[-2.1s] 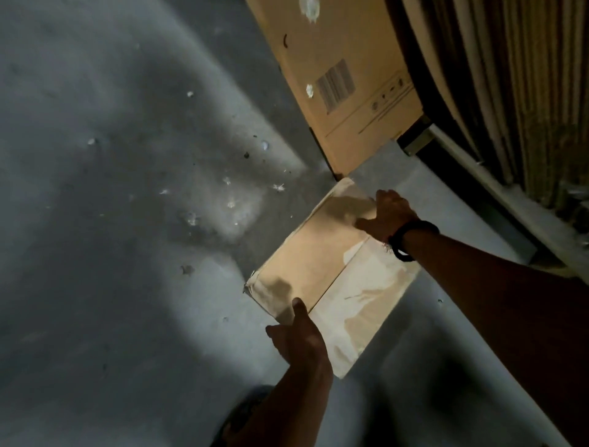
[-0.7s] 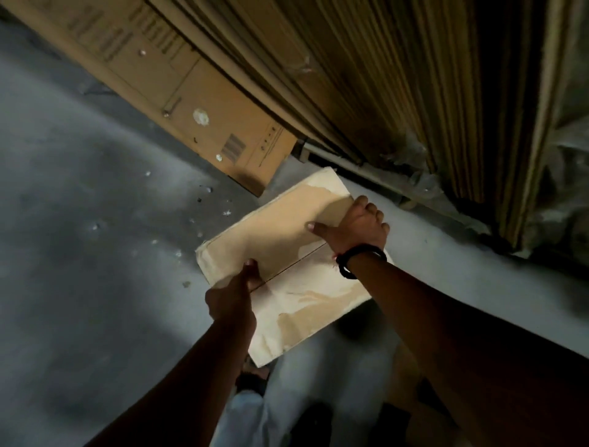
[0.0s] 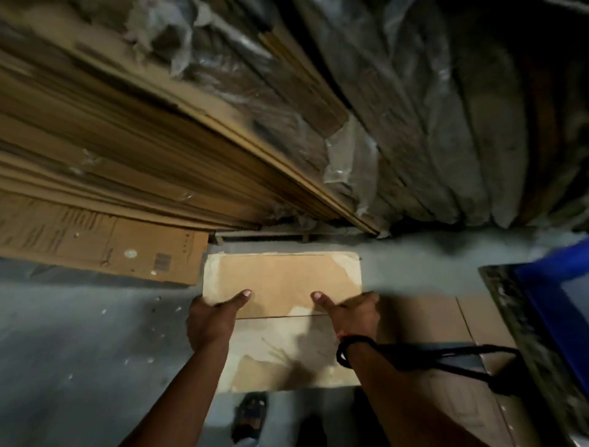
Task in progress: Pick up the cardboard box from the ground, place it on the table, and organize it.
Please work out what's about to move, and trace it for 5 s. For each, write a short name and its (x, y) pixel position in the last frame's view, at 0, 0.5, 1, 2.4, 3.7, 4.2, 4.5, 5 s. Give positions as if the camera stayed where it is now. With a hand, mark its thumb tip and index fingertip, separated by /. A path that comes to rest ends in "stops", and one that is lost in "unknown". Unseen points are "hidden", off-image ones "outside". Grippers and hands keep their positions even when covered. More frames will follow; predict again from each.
worn taped cardboard box: (283, 319) (403, 369) outside outside outside outside stops
left hand: (249, 288)/(222, 299) (376, 299)/(328, 283) outside/(517, 437) outside outside outside outside outside
right hand: (315, 294)/(353, 298) (464, 364)/(522, 408) outside unknown

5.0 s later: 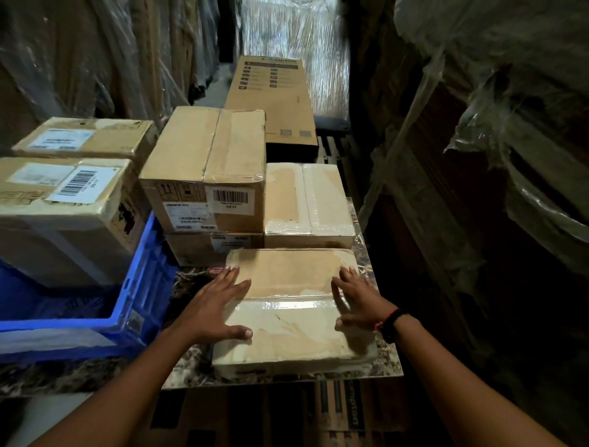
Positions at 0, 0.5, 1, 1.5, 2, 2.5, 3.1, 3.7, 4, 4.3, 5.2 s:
worn taped cardboard box: (294, 312) (294, 312) (293, 310) (297, 327) (294, 296) (293, 301) (292, 304) (292, 304) (292, 304) (292, 304) (290, 332)
left hand: (254, 333)/(248, 275) (245, 333)/(237, 285) (243, 369)/(231, 343) (237, 310)/(228, 322) (241, 261)/(229, 279) (244, 265)/(212, 256) (277, 282)/(271, 248) (246, 289)/(244, 254) (245, 294)/(238, 252) (248, 292)/(240, 252) (218, 300)/(209, 334)
right hand: (334, 319)/(333, 271) (337, 323)/(351, 273) (347, 374)/(357, 343) (358, 319)/(365, 319) (352, 267)/(359, 290) (345, 268)/(371, 257) (291, 284)/(293, 258) (321, 292)/(323, 262) (341, 293)/(346, 261) (341, 294)/(346, 259) (357, 308)/(356, 315)

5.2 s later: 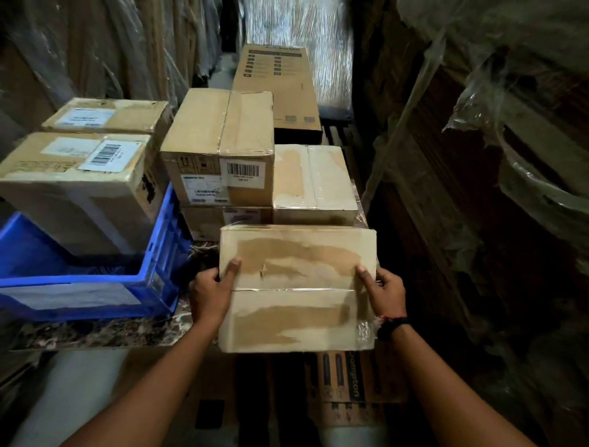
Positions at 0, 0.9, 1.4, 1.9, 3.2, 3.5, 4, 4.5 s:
worn taped cardboard box: (298, 289) (299, 287) (300, 287) (300, 287) (302, 281) (303, 280) (303, 258) (307, 261)
left hand: (234, 258)/(226, 289) (265, 269)/(234, 243) (281, 307)/(288, 245) (258, 326)/(262, 254) (254, 317)/(243, 305) (249, 267)/(239, 284) (252, 222)/(240, 245) (297, 245)/(292, 217)
right hand: (359, 267)/(358, 273) (338, 262)/(351, 251) (309, 308)/(305, 250) (335, 316)/(333, 259) (351, 321)/(356, 307) (357, 278)/(362, 276) (359, 226)/(360, 241) (297, 245)/(300, 222)

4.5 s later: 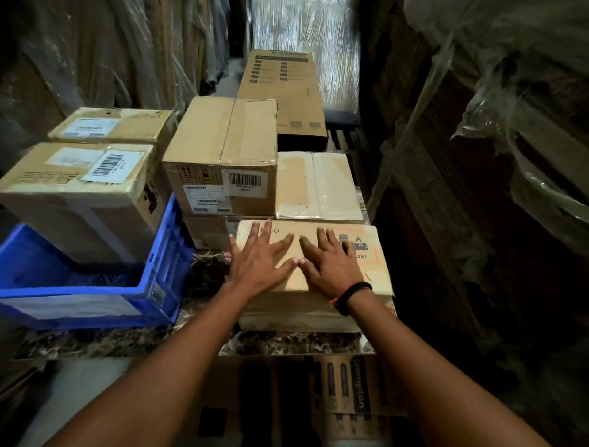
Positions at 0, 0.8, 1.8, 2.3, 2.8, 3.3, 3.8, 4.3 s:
worn taped cardboard box: (311, 275) (311, 275) (322, 272) (332, 251) (321, 252) (313, 257) stops
left hand: (299, 258)/(294, 228) (288, 253)/(279, 223) (318, 268)/(281, 228) (291, 246)/(265, 232) (254, 239)/(281, 253) (276, 216)/(262, 194) (299, 235)/(304, 208) (285, 244)/(290, 214)
right hand: (299, 258)/(302, 233) (337, 252)/(345, 228) (395, 267)/(378, 267) (374, 211)/(373, 217) (273, 240)/(321, 222) (290, 231)/(314, 198) (321, 233)/(321, 205) (351, 236)/(343, 213)

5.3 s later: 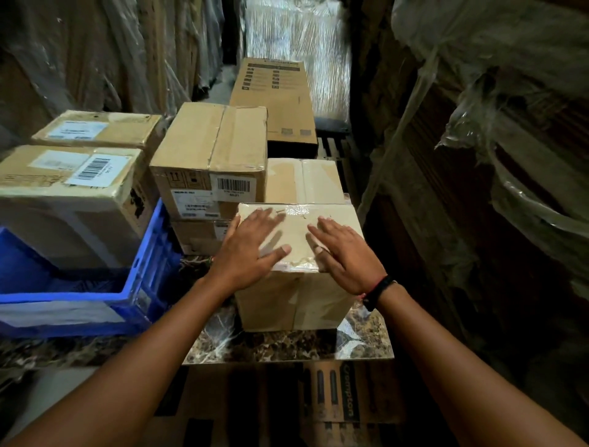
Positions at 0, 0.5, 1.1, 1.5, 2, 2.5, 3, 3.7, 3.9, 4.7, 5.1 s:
worn taped cardboard box: (298, 265) (301, 266) (303, 293) (302, 312) (301, 337) (301, 317) (296, 300) (297, 287) stops
left hand: (288, 243)/(285, 207) (257, 313)/(250, 291) (250, 296)/(251, 292) (239, 294)/(245, 290) (220, 285)/(243, 290) (214, 285)/(234, 296) (222, 260)/(234, 285) (228, 258)/(239, 278) (216, 240)/(237, 269) (288, 258)/(279, 223) (282, 259)/(272, 219)
right hand: (318, 246)/(309, 220) (335, 323)/(336, 295) (352, 294)/(348, 288) (363, 287)/(353, 304) (368, 317)/(355, 298) (368, 281)/(352, 282) (362, 260)/(340, 286) (357, 254)/(348, 267) (360, 241)/(345, 262) (293, 257)/(303, 226) (311, 254)/(323, 220)

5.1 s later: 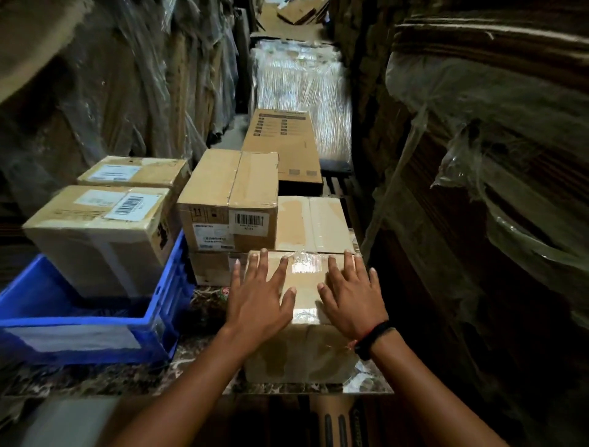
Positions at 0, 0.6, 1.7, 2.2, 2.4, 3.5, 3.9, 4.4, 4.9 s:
worn taped cardboard box: (304, 315) (304, 315) (306, 317) (319, 361) (330, 371) (360, 263) (343, 224) (336, 217) (331, 206)
left hand: (295, 285)/(285, 249) (290, 288)/(287, 249) (271, 288)/(260, 297) (263, 371)/(264, 326) (268, 410)/(267, 338) (315, 323)/(293, 256) (302, 272)/(291, 229) (298, 259)/(286, 228) (298, 241)/(289, 230)
right hand: (320, 281)/(330, 251) (323, 292)/(329, 260) (342, 283)/(338, 288) (368, 365)/(369, 328) (383, 400)/(385, 342) (403, 318)/(415, 273) (379, 273)/(387, 236) (368, 259)/(374, 227) (360, 241)/(365, 215)

